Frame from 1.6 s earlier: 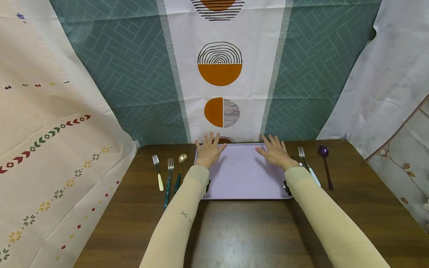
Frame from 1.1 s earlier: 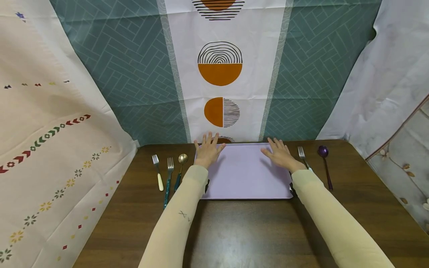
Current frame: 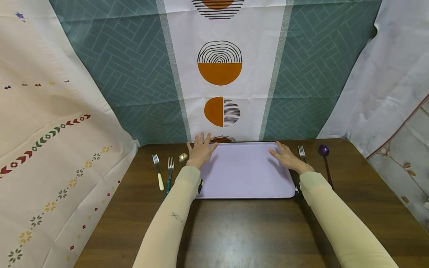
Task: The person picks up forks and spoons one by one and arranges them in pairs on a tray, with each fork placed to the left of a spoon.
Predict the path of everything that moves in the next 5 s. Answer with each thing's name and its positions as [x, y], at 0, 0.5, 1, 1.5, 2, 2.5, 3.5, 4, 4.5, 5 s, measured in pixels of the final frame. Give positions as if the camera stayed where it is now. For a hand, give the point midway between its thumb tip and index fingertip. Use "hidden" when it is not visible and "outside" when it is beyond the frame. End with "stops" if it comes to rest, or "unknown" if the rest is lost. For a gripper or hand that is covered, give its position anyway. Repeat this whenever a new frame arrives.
left hand: [211, 138] [208, 139] [202, 143] [196, 145] [189, 148] [174, 151] [170, 173] [169, 176] stops
right hand: [273, 146] [276, 148] [279, 147] [280, 154] stops

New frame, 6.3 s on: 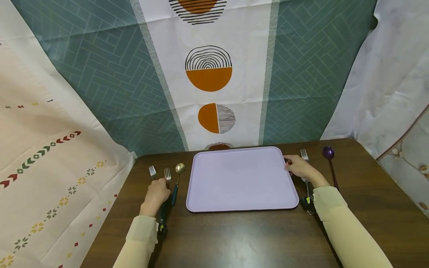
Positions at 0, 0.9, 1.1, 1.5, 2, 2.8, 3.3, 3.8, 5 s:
fork with teal handle: [166, 194] [171, 187] [174, 185] [181, 181] [189, 179] [198, 179] stops
left hand: [163, 191] [170, 181] [174, 179] [181, 174] [190, 170] [197, 170] [199, 171] stops

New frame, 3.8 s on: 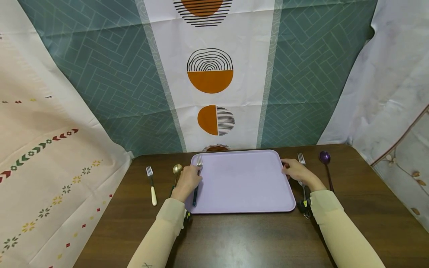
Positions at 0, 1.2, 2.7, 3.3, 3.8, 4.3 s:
left hand: [198, 173] [198, 175] [176, 171] [173, 179] stops

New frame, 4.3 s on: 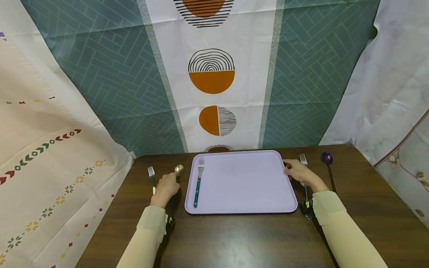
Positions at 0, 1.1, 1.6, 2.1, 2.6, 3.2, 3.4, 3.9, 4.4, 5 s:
gold spoon with dark green handle: [175, 185] [183, 180] [192, 180] [200, 180] [204, 181] [208, 184] stops
left hand: [175, 180] [184, 173] [192, 174] [200, 175] [205, 176] [208, 181] [208, 180] [207, 183] stops

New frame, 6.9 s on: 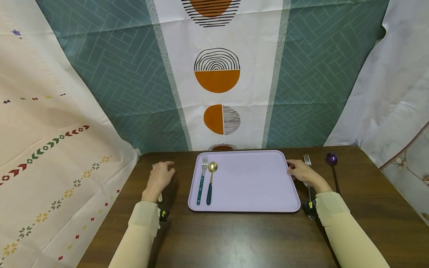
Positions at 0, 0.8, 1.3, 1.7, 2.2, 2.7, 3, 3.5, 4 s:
fork with cream handle: [158, 183] [158, 183] [158, 183] [158, 183] [158, 183] [158, 183] [158, 183] [159, 180] [167, 176]
left hand: [170, 167] [161, 172] [158, 174] [157, 177] [157, 178] [157, 179] [157, 179] [157, 176] [165, 172]

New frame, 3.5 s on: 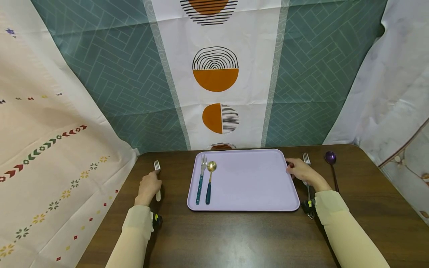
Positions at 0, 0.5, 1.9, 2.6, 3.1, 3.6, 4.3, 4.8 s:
fork with cream handle: [158, 180] [166, 176] [191, 169] [197, 169] [203, 170] [211, 172] [223, 175] [226, 177]
left hand: [156, 175] [164, 172] [190, 164] [195, 164] [202, 165] [211, 167] [222, 169] [226, 172]

